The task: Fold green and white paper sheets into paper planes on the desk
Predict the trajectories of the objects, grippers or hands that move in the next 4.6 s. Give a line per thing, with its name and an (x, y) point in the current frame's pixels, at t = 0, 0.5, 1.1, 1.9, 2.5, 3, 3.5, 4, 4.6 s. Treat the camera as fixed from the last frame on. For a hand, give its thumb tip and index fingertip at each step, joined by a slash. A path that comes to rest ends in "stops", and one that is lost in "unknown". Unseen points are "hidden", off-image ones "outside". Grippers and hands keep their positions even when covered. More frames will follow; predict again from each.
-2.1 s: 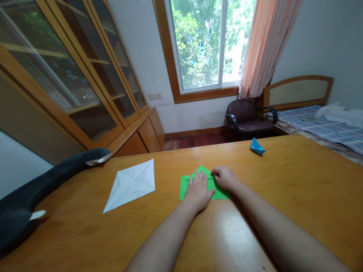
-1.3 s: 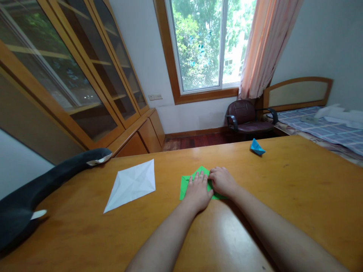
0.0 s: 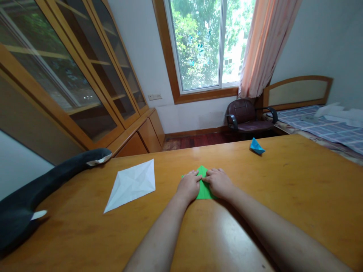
left hand: (199, 181)/(203, 177) (198, 181)/(202, 177) (199, 180)/(203, 176) (208, 184)/(203, 176) (193, 179)/(186, 180) (192, 174)/(184, 174) (193, 172)/(189, 171) (189, 166)/(190, 169) (197, 179)/(200, 179)
right hand: (207, 182)/(202, 182) (219, 180)/(218, 184) (220, 171)/(214, 171) (208, 182)/(204, 179) (212, 181)/(204, 179) (211, 181)/(203, 180) (210, 183)/(202, 181) (208, 185)/(199, 183) (204, 185)/(197, 181)

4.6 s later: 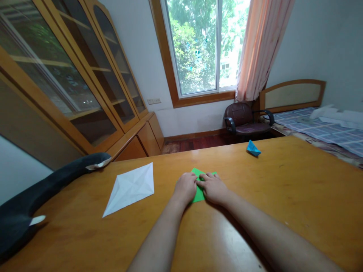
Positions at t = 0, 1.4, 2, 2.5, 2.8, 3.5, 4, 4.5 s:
left hand: (195, 182)/(198, 181) (209, 183)/(209, 182) (210, 185)/(210, 180) stops
right hand: (202, 188)/(195, 184) (213, 177)/(214, 174) (213, 177)/(213, 173) (212, 176)/(210, 177) (212, 178)/(211, 181) (212, 184)/(210, 184) (215, 184)/(214, 186) (217, 180)/(211, 181)

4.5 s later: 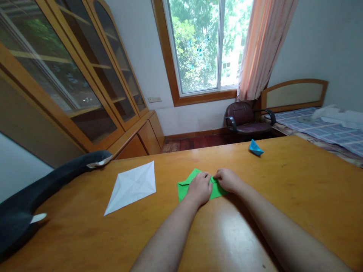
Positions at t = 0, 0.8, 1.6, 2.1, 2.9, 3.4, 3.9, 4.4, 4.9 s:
green paper sheet: (200, 187) (201, 186) (201, 187) (201, 187) (201, 186) (203, 188) (201, 188) (204, 190) (207, 194)
left hand: (212, 184)/(213, 178) (211, 184)/(211, 178) (212, 183)/(212, 178) (212, 184)/(212, 178) (211, 184)/(212, 175) (199, 177)/(200, 175) (187, 180)/(186, 180) (193, 181)/(192, 180) (198, 182)/(197, 181)
right hand: (219, 179)/(213, 180) (215, 180)/(211, 182) (219, 181)/(216, 184) (226, 181)/(224, 182) (212, 178)/(207, 175) (212, 178)/(206, 176) (215, 179)/(213, 182) (208, 181)/(201, 178) (213, 179)/(203, 177)

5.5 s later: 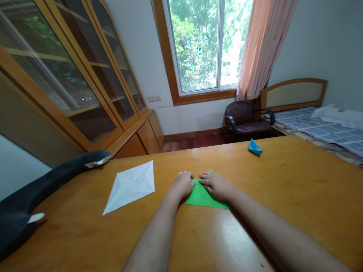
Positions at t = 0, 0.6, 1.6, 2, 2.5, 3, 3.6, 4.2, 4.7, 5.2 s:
left hand: (195, 183)/(193, 179) (195, 182)/(193, 180) (196, 182)/(197, 182) (199, 187)/(200, 188) (199, 190)/(202, 183) (199, 197)/(201, 184) (198, 201)/(195, 188) (197, 184)/(197, 188) (197, 186)/(196, 189) (197, 188)/(197, 189)
right hand: (204, 186)/(197, 183) (205, 186)/(197, 184) (205, 185)/(197, 182) (204, 185)/(197, 182) (204, 185)/(198, 181) (203, 185)/(197, 180) (205, 185)/(197, 181) (204, 185)/(196, 181) (217, 175)/(210, 173) (228, 183)/(227, 182)

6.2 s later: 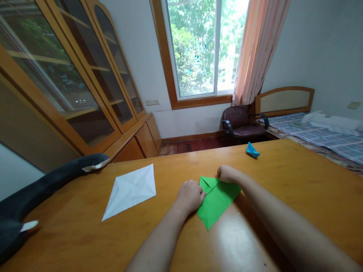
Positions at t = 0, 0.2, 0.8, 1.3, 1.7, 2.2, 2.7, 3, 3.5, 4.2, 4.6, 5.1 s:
left hand: (206, 194)/(201, 196) (208, 193)/(207, 193) (208, 191)/(208, 193) (208, 191)/(209, 192) (208, 191)/(209, 191) (208, 191)/(208, 192) (207, 191)/(209, 179) (207, 191)/(209, 183) (207, 191)/(206, 181) (208, 191)/(206, 181) (207, 189)/(205, 180) (203, 186)/(202, 182)
right hand: (222, 180)/(219, 180) (219, 180)/(214, 179) (214, 179)/(212, 178) (213, 180)/(212, 177) (213, 180)/(212, 178) (213, 182)/(213, 184) (213, 185)/(210, 184) (212, 187)/(209, 183) (213, 189)/(208, 181) (226, 186)/(222, 189) (228, 183)/(226, 186) (212, 177)/(206, 174)

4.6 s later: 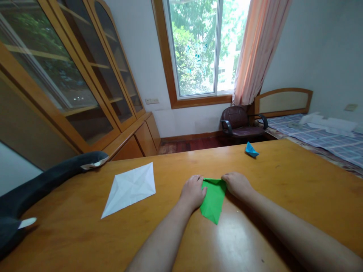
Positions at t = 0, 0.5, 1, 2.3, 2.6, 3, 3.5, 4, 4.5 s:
green paper sheet: (212, 198) (214, 193) (214, 193) (213, 197) (208, 198) (198, 191) (192, 187) (191, 181) (192, 180)
left hand: (207, 188)/(204, 179) (202, 185)/(202, 181) (201, 185)/(201, 184) (209, 189)/(204, 189) (211, 195)/(203, 189) (196, 183)/(195, 187) (195, 182)/(194, 186) (199, 184)/(200, 185) (199, 182)/(199, 184)
right hand: (227, 182)/(225, 185) (212, 175)/(206, 173) (204, 181)/(206, 182) unknown

